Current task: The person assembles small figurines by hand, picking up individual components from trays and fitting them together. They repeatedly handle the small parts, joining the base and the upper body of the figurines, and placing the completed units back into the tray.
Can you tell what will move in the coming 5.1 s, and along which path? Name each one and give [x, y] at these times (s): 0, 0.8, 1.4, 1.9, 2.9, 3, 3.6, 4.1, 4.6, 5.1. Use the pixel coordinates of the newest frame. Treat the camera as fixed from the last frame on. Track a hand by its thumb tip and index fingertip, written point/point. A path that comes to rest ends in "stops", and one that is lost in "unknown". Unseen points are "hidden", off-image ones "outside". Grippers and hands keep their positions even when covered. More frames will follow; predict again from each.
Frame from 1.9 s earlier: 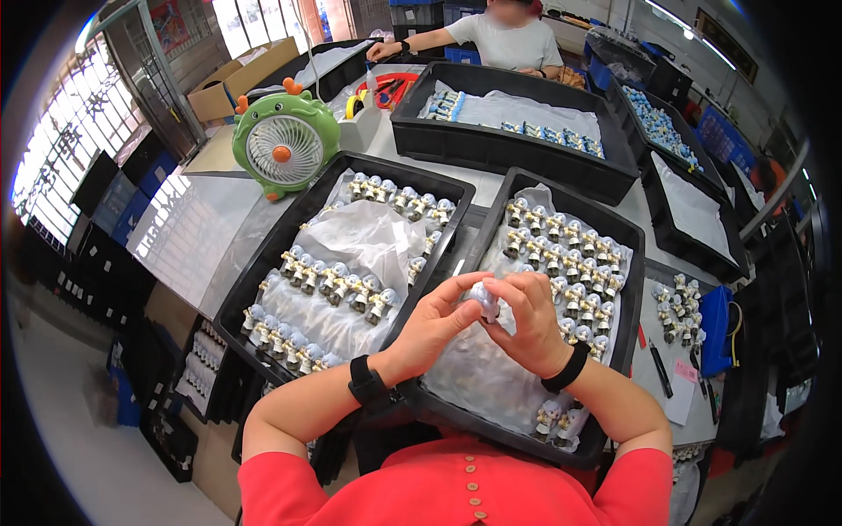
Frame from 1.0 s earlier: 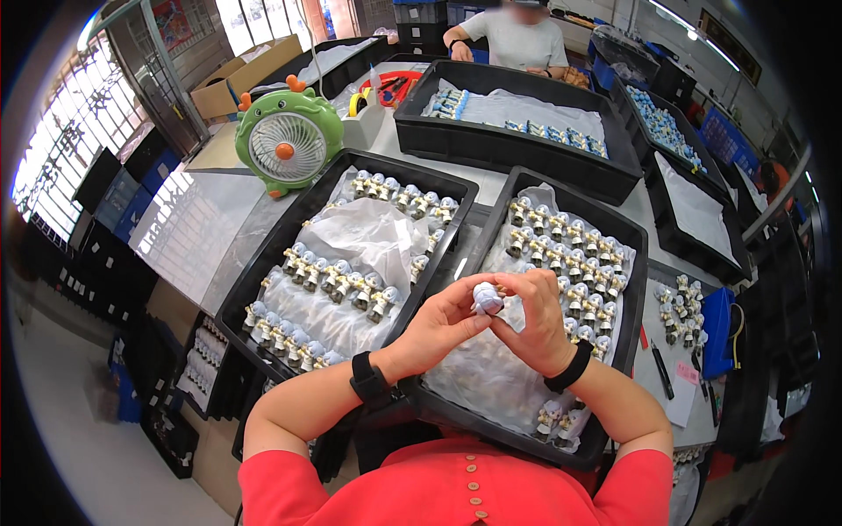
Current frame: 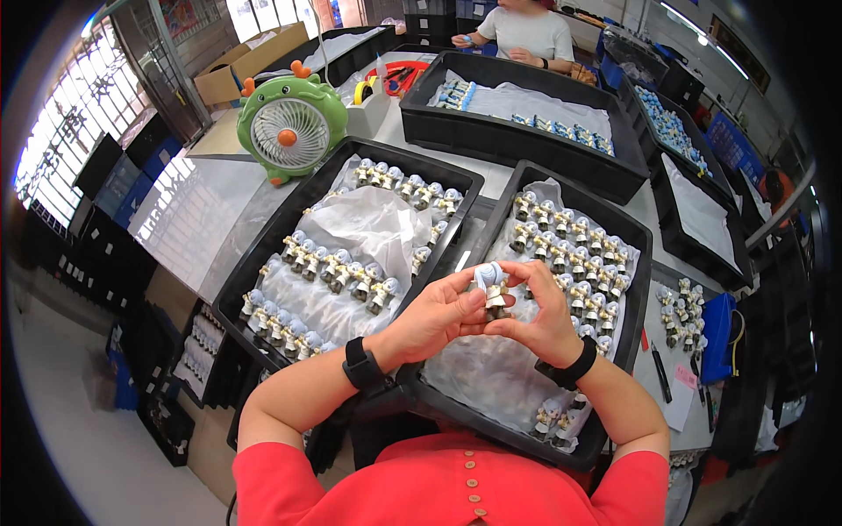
small white and gold figurine with pale blue hair: [492, 289] [433, 210] [353, 163] [354, 168] hidden hidden [354, 161] stops
thin white liner sheet: [372, 226] [372, 226] [372, 226] [372, 226] [359, 204] [362, 207] [377, 207] [362, 205] [366, 206] [374, 217]
left hand: [481, 287]/[501, 271] [422, 208]/[426, 186] [349, 172]/[342, 157] [355, 176]/[350, 158] [338, 166]/[335, 164] [342, 175]/[339, 163] [389, 240]/[393, 182] [438, 260]/[436, 205] [448, 242]/[454, 214] [431, 252]/[438, 223]
right hand: [485, 331]/[501, 267] [496, 315]/[504, 263] [506, 307]/[509, 268] [503, 304]/[500, 285] [415, 201]/[426, 196] [424, 203]/[433, 202] [460, 201]/[461, 196] [458, 198]/[456, 200] [490, 236]/[490, 228] [564, 289]/[565, 280]

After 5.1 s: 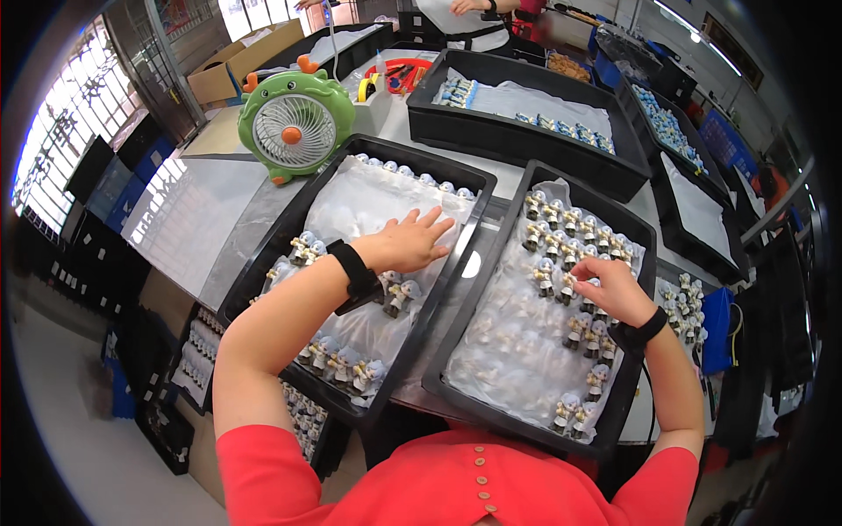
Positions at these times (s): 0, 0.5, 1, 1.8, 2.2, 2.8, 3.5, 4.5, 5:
small white and gold figurine with pale blue hair: [543, 276] [545, 272] [538, 277] [518, 291] [516, 296] [519, 307] [383, 194] [344, 187] [344, 180]
left hand: [445, 251]/[450, 222] [470, 273]/[488, 242] [518, 298]/[500, 264] [520, 311]/[520, 267] [513, 307]/[514, 269] [495, 288]/[522, 289] [388, 181]/[391, 175] [343, 191]/[342, 175] [338, 187]/[351, 170]
right hand: [577, 286]/[577, 278] [541, 297]/[535, 262] [533, 304]/[537, 242] [509, 325]/[531, 261] [509, 326]/[528, 268] [504, 342]/[530, 269] [509, 331]/[540, 252] [519, 315]/[532, 257] [517, 317]/[523, 263]

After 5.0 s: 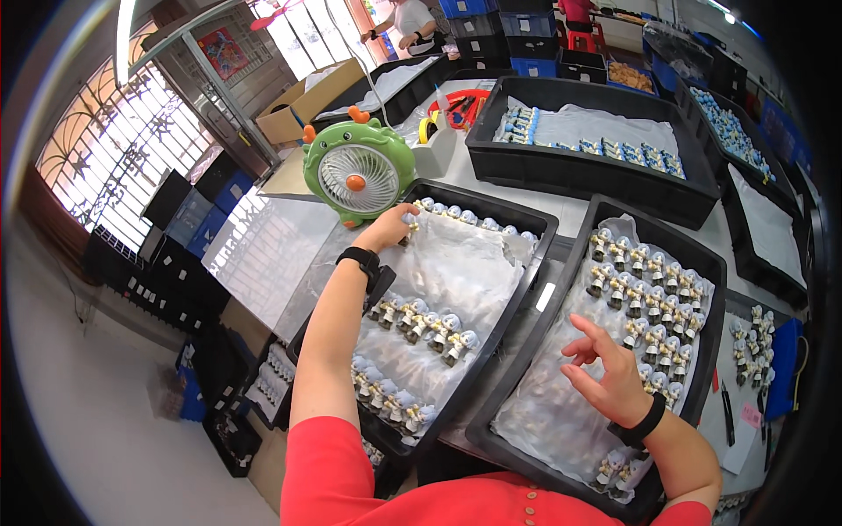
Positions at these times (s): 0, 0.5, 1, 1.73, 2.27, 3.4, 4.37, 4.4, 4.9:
small white and gold figurine with pale blue hair: [640, 376] [640, 376] [640, 376] [640, 376] [640, 376] [637, 380] [546, 346] [545, 346] [552, 348]
left hand: [405, 232]/[417, 214] [417, 227]/[411, 209] [408, 232]/[407, 220] [403, 228]/[408, 217] [406, 235]/[404, 229] [571, 472]/[589, 447] [570, 340]/[576, 318] [571, 341]/[575, 317] [578, 354]/[575, 320]
right hand: [569, 371]/[576, 317] [567, 372]/[568, 324] [567, 371]/[565, 332] [566, 373]/[562, 345] [566, 374]/[561, 350] [642, 391]/[645, 361] [569, 373]/[553, 315] [568, 372]/[551, 318] [573, 372]/[564, 319]

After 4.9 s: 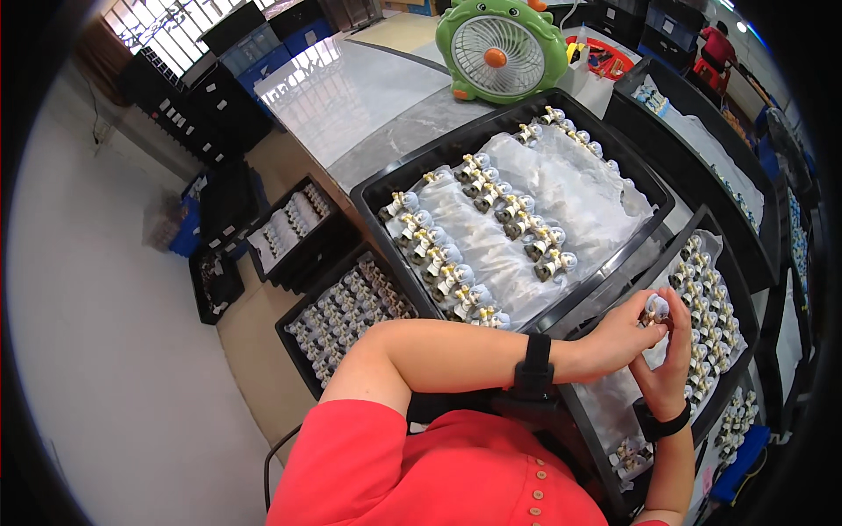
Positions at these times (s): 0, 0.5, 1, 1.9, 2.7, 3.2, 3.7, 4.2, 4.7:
small white and gold figurine with pale blue hair: [653, 312] [667, 308] [683, 315] [674, 313] [665, 318] [672, 322] [676, 333] [673, 329] [671, 327]
left hand: [663, 330]/[663, 299] [681, 331]/[686, 310] [707, 232]/[700, 213] [663, 316]/[671, 287] [657, 329]/[666, 286] [656, 315]/[663, 289] [663, 309]/[674, 310] [665, 320]/[672, 313] [660, 338]/[667, 308]
right hand: [641, 344]/[669, 291] [643, 345]/[692, 292] [659, 339]/[712, 283] [640, 343]/[696, 280] [633, 344]/[690, 280] [635, 349]/[700, 284] stops

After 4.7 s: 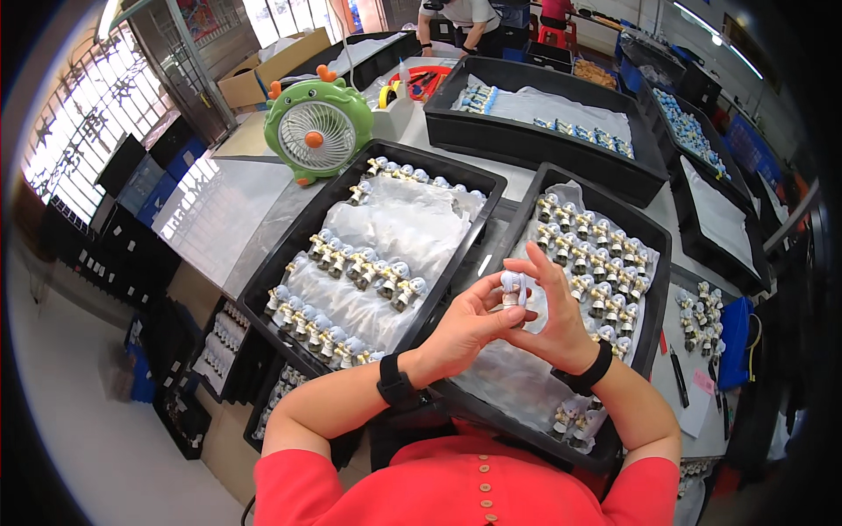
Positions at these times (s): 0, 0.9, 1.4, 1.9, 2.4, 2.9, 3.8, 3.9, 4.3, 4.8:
small white and gold figurine with pale blue hair: [513, 295] [522, 288] [519, 288] [517, 289] [469, 211] [379, 186] [376, 194] stops
left hand: [519, 307]/[523, 276] [521, 298]/[527, 262] [517, 289]/[527, 262] [513, 284]/[528, 261] [472, 214]/[474, 191] [381, 195]/[379, 179] [397, 192]/[401, 184] [430, 239]/[441, 231] [568, 370]/[574, 365] [556, 328]/[561, 321]

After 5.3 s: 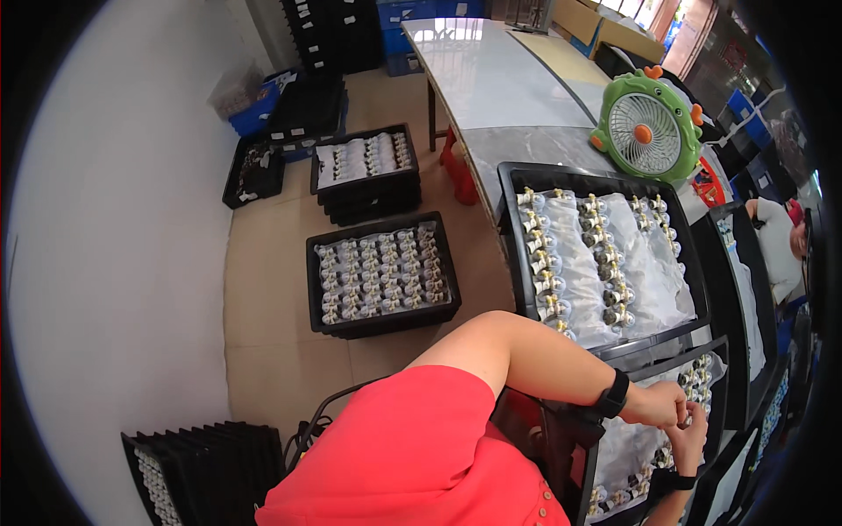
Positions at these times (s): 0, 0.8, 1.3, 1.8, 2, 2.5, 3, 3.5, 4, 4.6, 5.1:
small white and gold figurine with pale blue hair: [685, 418] [679, 393] [676, 392] [675, 393] [673, 393] [672, 389] [677, 387] [676, 391] [674, 396] [680, 396] [690, 267]
left hand: [667, 424]/[675, 423] [677, 402]/[678, 386] [674, 400]/[678, 388] [671, 403]/[683, 383] [670, 402]/[683, 381] [668, 401]/[684, 375] [674, 394]/[686, 365] [682, 382]/[688, 372] [682, 381]/[687, 376] [693, 383]/[691, 388] [699, 263]/[700, 255]
right hand: [667, 422]/[684, 409] [660, 406]/[685, 381] [679, 402]/[689, 383] [682, 403]/[694, 385] [679, 404]/[691, 386] [672, 401]/[687, 386] [649, 410]/[698, 380] [653, 409]/[699, 384] [649, 410]/[710, 391] [649, 412]/[718, 390] [665, 407]/[725, 390]

